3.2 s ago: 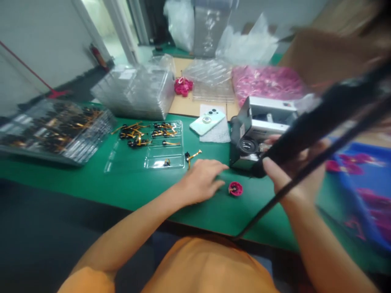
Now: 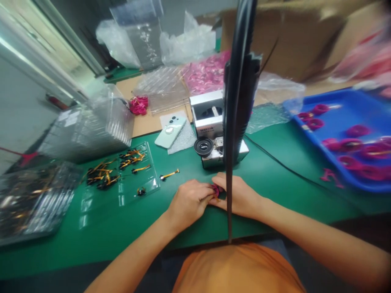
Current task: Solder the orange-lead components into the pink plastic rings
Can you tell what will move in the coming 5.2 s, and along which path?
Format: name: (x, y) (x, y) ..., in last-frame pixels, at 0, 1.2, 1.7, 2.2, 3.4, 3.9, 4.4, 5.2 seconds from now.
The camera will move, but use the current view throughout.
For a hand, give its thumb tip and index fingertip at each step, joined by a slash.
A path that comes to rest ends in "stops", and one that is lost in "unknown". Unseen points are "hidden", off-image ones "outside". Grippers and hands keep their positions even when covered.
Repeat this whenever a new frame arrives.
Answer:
black electric screwdriver: (241, 110) hidden (258, 102) (245, 138) (268, 93) (245, 123) (225, 151) (242, 126)
orange-lead component: (206, 197) (222, 199) (224, 199) (225, 199) (223, 200) (222, 197) stops
left hand: (214, 191)/(216, 196) (219, 194)/(219, 192) (220, 194)/(219, 193) (221, 194)/(221, 192) (219, 194)/(219, 193) (220, 194)/(216, 179) (221, 195)/(216, 181) (221, 197)/(216, 178)

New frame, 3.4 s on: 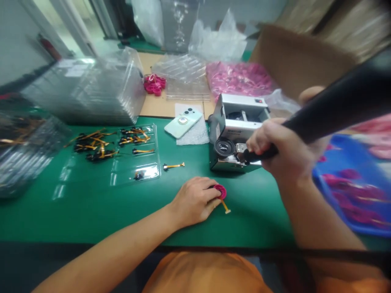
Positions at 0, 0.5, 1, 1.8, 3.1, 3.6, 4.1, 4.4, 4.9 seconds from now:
black electric screwdriver: (324, 114) (292, 137) (262, 158) (291, 139) (289, 121) stops
orange-lead component: (174, 166) (174, 166) (174, 166) (174, 166) (195, 172) (196, 174) (198, 171) (200, 176) (198, 179)
bunch of pink plastic rings: hidden hidden hidden hidden hidden hidden (265, 141) (279, 155) (298, 166)
left hand: (223, 199)/(221, 198) (222, 199)/(222, 183) (223, 200)/(222, 185) (222, 202)/(222, 182) (190, 175)/(193, 169) (187, 174)/(194, 169) (189, 170)/(194, 168) (192, 173)/(196, 171) (193, 176)/(195, 172)

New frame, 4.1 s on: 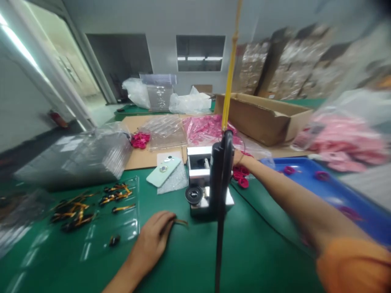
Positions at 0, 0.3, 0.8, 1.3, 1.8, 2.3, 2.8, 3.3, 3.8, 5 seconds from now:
black electric screwdriver: (220, 177) (220, 177) (220, 177) (220, 177) (220, 177) (220, 177) (220, 177) (220, 177) (220, 177) (222, 189)
pink plastic ring: hidden hidden (286, 242) (287, 245) (243, 250) (210, 242) (206, 243) (207, 243) (204, 244) (210, 243)
orange-lead component: (180, 221) (182, 230) (181, 234) (180, 235) (170, 235) (170, 239) (192, 256) (203, 257) hidden hidden
bunch of pink plastic rings: (241, 174) (257, 187) (271, 201) (266, 203) stops
left hand: (170, 222)/(176, 218) (172, 226)/(178, 222) (173, 229)/(178, 223) (172, 228)/(177, 223) (174, 229)/(181, 226) (176, 232)/(179, 232) (200, 249)/(205, 251) (209, 247)/(212, 254) (206, 255)/(208, 247) (212, 255)/(210, 252)
right hand: (217, 160)/(217, 155) (237, 182)/(236, 180) (260, 198)/(259, 199) (285, 251)/(281, 246) (243, 252)/(240, 253) (211, 254)/(207, 252) (202, 254)/(203, 249) (204, 253)/(207, 252) (213, 259)/(214, 251) unknown

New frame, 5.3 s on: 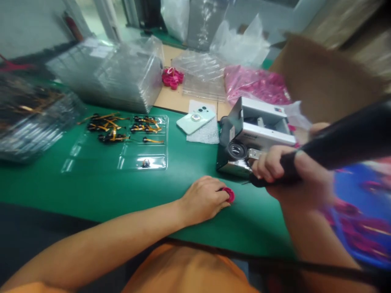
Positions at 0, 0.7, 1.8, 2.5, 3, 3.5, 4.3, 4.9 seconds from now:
black electric screwdriver: (330, 149) (291, 175) (355, 126) (284, 176) (281, 177) (282, 178) (281, 179) (289, 185)
left hand: (231, 203)/(226, 200) (231, 202)/(227, 199) (232, 202)/(228, 201) (231, 204)/(231, 190) (231, 203)/(231, 188) (231, 203)/(232, 186) (231, 204)/(232, 186) (233, 196)/(231, 194)
right hand: (288, 159)/(278, 183) (253, 176)/(256, 200) (293, 127)/(288, 158) (246, 176)/(248, 200) (245, 178)/(249, 201) (247, 177)/(251, 201) (248, 178)/(251, 203) (274, 178)/(270, 203)

